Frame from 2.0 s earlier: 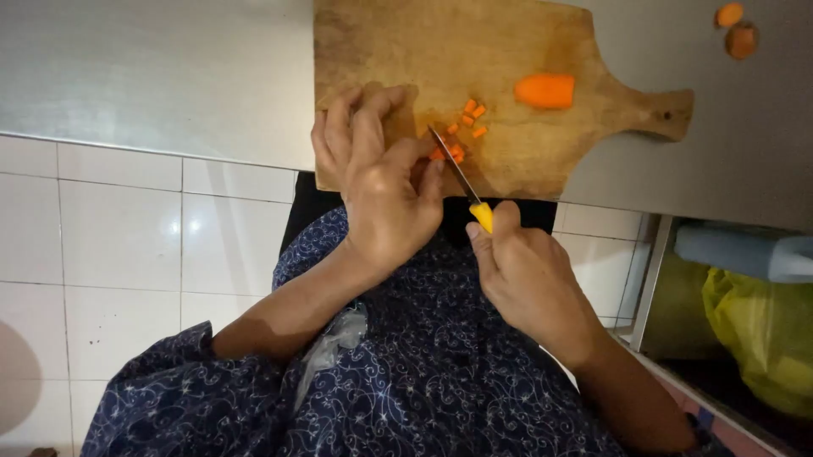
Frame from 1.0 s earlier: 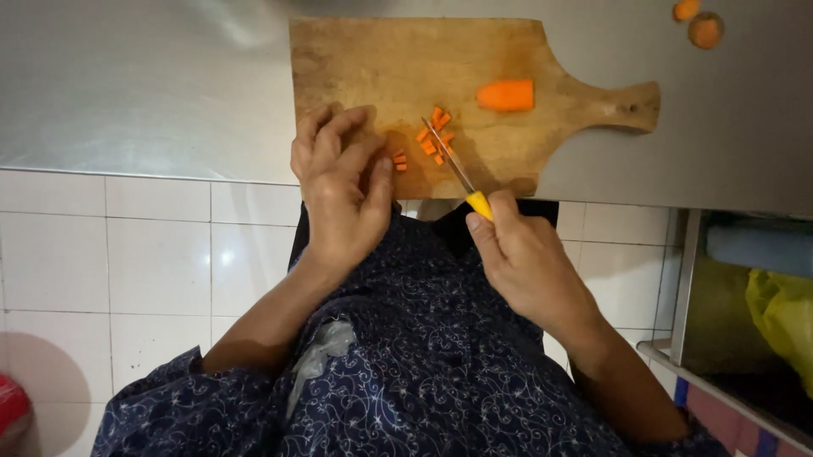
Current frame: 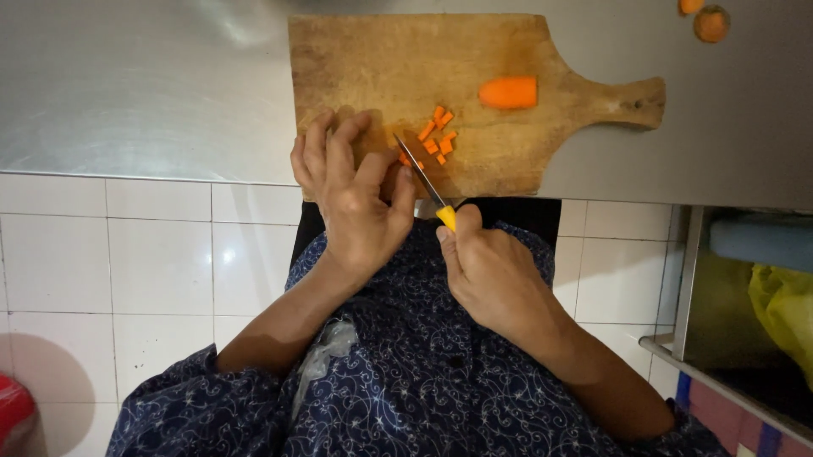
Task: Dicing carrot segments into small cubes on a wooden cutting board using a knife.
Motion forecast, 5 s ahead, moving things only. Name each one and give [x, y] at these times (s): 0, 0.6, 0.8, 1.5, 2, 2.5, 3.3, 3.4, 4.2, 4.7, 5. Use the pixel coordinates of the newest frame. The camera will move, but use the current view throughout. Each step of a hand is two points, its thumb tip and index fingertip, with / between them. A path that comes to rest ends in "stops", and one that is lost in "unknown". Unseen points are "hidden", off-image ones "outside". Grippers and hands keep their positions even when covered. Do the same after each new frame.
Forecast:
yellow-handled knife: [440, 204] [448, 189] [464, 186] [458, 170] [389, 244] [339, 143] [554, 138] [594, 129] [656, 162] [567, 169] [475, 184]
carrot segment: [508, 93] [508, 93] [508, 93] [508, 93] [508, 93] [508, 93] [508, 93] [508, 93] [508, 93] [454, 126] [423, 145]
handful of diced carrot: [432, 138] [432, 138] [432, 138] [432, 138] [432, 138] [398, 238] [354, 274] [245, 224] hidden hidden hidden
left hand: [404, 165]/[394, 158] [405, 149]/[381, 143] [396, 163]/[417, 137] [415, 268]/[425, 270] [413, 204]/[429, 216] [405, 204]/[447, 204] [381, 213]/[418, 234] [293, 139]/[342, 162] outside [459, 108]/[476, 63] [409, 162]/[418, 107]
right hand: [440, 235]/[461, 243] [449, 217]/[474, 220] [467, 220]/[488, 215] [481, 195]/[463, 167] [428, 258]/[401, 217] [384, 169]/[351, 122] [484, 196]/[482, 175] [520, 182]/[517, 169] [584, 194]/[572, 192] [539, 204]/[534, 197] [489, 223]/[473, 219]

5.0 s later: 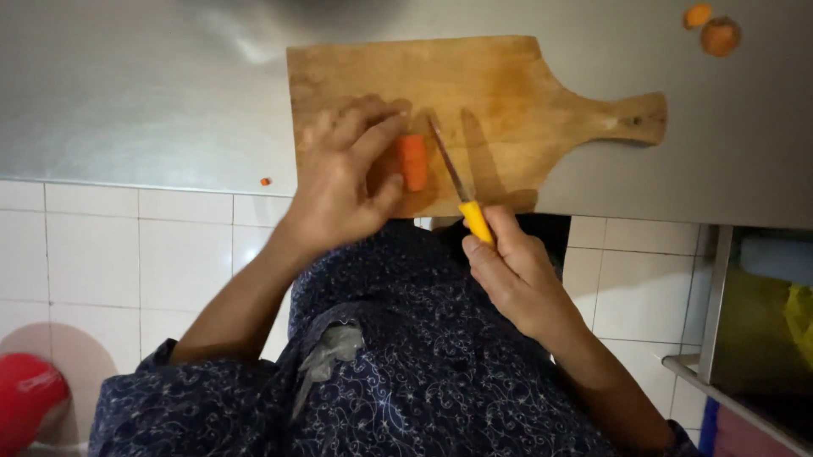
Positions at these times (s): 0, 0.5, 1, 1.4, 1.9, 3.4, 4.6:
yellow-handled knife: [465, 199] [488, 190] [492, 184] [525, 191] [494, 218] [449, 219] [447, 222]
carrot segment: [413, 161] [406, 172] [406, 172] [406, 172] [406, 172] [399, 172] [396, 167]
single small carrot cube: [266, 182] [237, 165] [203, 144] [173, 127] hidden hidden hidden
left hand: [400, 178]/[409, 125] [308, 186]/[306, 169] [244, 198]/[243, 180] [184, 141]/[177, 126] unknown
right hand: [476, 239]/[464, 234] [489, 225]/[481, 228] [488, 217]/[489, 215] [520, 228]/[518, 223] [490, 255]/[490, 272] [446, 253]/[469, 259] [443, 255]/[470, 258]

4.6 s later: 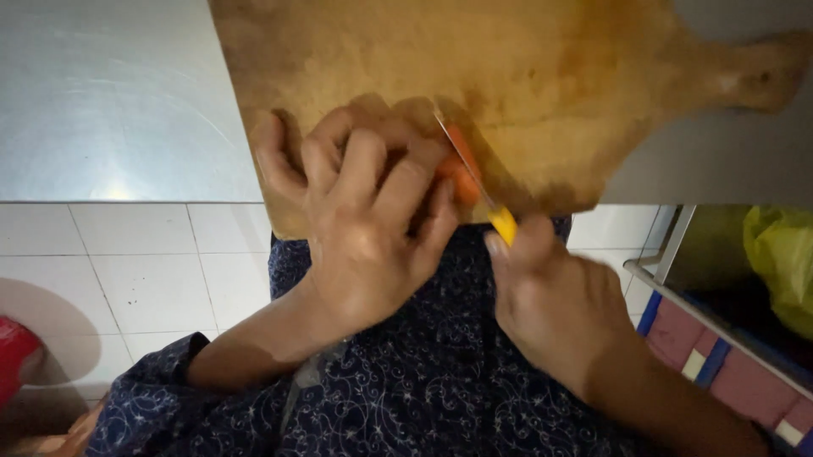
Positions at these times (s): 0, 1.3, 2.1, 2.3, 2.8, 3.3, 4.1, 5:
yellow-handled knife: [493, 207] [500, 217] [493, 216] [476, 199] [487, 208] [576, 214] [507, 197] [500, 207]
carrot segment: [457, 168] [444, 181] [452, 174] [452, 169] [479, 193] [455, 171] [450, 167] [447, 166]
left hand: [452, 172]/[436, 163] [441, 182]/[419, 156] [442, 175]/[424, 164] [447, 184]/[427, 163] [471, 222]/[507, 185] [462, 198]/[463, 123] [427, 189]/[430, 168] [422, 180]/[423, 183]
right hand: [490, 253]/[524, 254] [492, 260]/[526, 263] [489, 259]/[527, 255] [477, 247]/[507, 239] [505, 247]/[532, 224] [575, 264]/[586, 255] [507, 244]/[532, 241] [495, 249]/[526, 253]

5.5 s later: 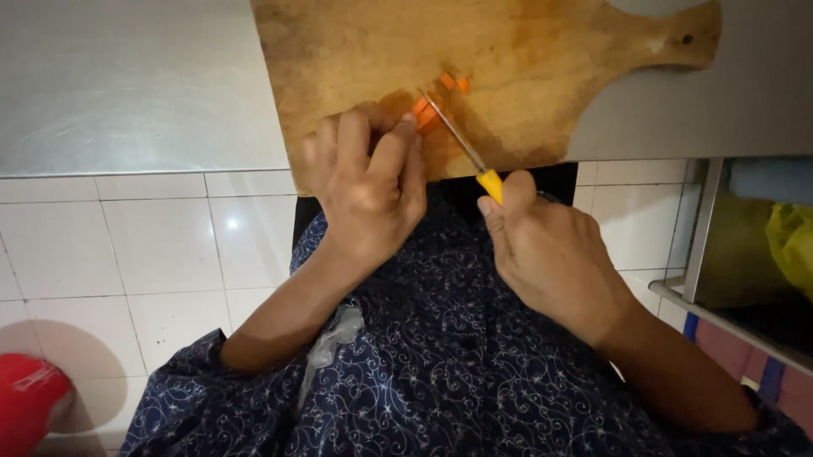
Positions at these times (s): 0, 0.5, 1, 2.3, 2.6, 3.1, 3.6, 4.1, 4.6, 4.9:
yellow-handled knife: [483, 170] [483, 170] [482, 167] [466, 167] [492, 161] [476, 177] [474, 178] [471, 169] [466, 182] [452, 167]
carrot segment: [426, 114] [426, 116] [432, 115] [432, 122] [416, 133] [421, 130] [423, 129] [430, 117] [435, 114] [432, 109]
left hand: [409, 125]/[408, 132] [408, 126]/[407, 121] [406, 128]/[411, 115] [407, 125]/[410, 113] [410, 143]/[390, 122] [395, 132]/[399, 132] [396, 126]/[397, 130] [400, 125]/[395, 140] [392, 123]/[396, 138] [403, 127]/[396, 139]
right hand: [481, 209]/[513, 210] [481, 208]/[513, 205] [482, 206]/[512, 199] [470, 200]/[503, 197] [492, 199]/[523, 199] [479, 217]/[515, 214] [474, 216]/[511, 214] [471, 206]/[503, 192] [471, 222]/[501, 212] [461, 200]/[491, 196]

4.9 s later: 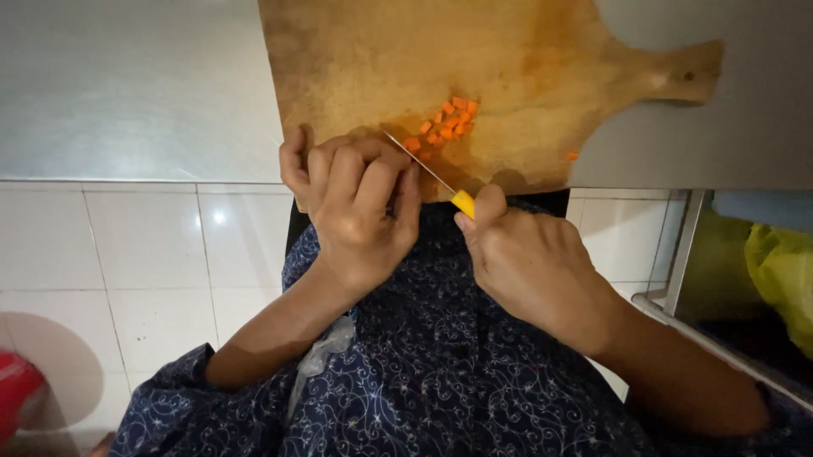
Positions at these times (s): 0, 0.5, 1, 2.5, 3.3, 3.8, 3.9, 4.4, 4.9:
yellow-handled knife: [453, 192] [516, 164] [608, 185] [474, 74] [333, 89] [352, 192] [329, 95] [327, 230] [344, 267]
carrot segment: [434, 129] [430, 98] [430, 98] [430, 98] [395, 89] [418, 189] [410, 190] [403, 198] [394, 192]
left hand: [409, 157]/[401, 168] [412, 146]/[432, 112] [417, 120]/[434, 50] [414, 181]/[455, 198] [385, 185]/[429, 194] [391, 182]/[422, 177] [377, 184]/[412, 188] [379, 183]/[386, 190] [384, 173]/[403, 176]
right hand: [461, 225]/[491, 222] [525, 206]/[558, 200] [600, 222]/[624, 226] [451, 143]/[449, 141] [378, 142]/[365, 120] [379, 223]/[340, 197] [385, 152]/[328, 109] [383, 246]/[321, 214] [392, 269]/[350, 241]

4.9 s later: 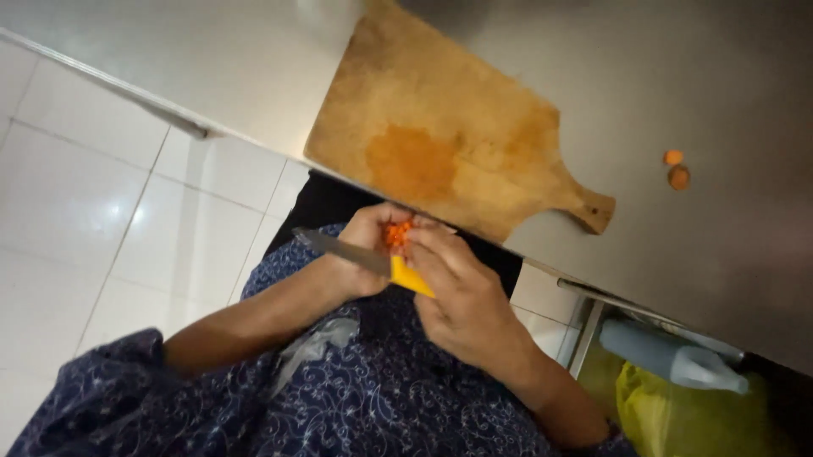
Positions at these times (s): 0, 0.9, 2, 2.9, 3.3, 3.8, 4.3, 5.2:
yellow-handled knife: [390, 267] [691, 224] [686, 230] [701, 228] [691, 231] [687, 232] [703, 227] [722, 225]
left hand: [417, 213]/[429, 220] outside outside outside outside outside [717, 62]/outside outside
right hand: [426, 280]/[406, 246] [635, 250]/[633, 241] [637, 256]/[633, 250] [643, 257]/[645, 246] [637, 258]/[637, 248] [635, 259]/[632, 251] [645, 252]/[644, 245] [664, 252]/[659, 242]

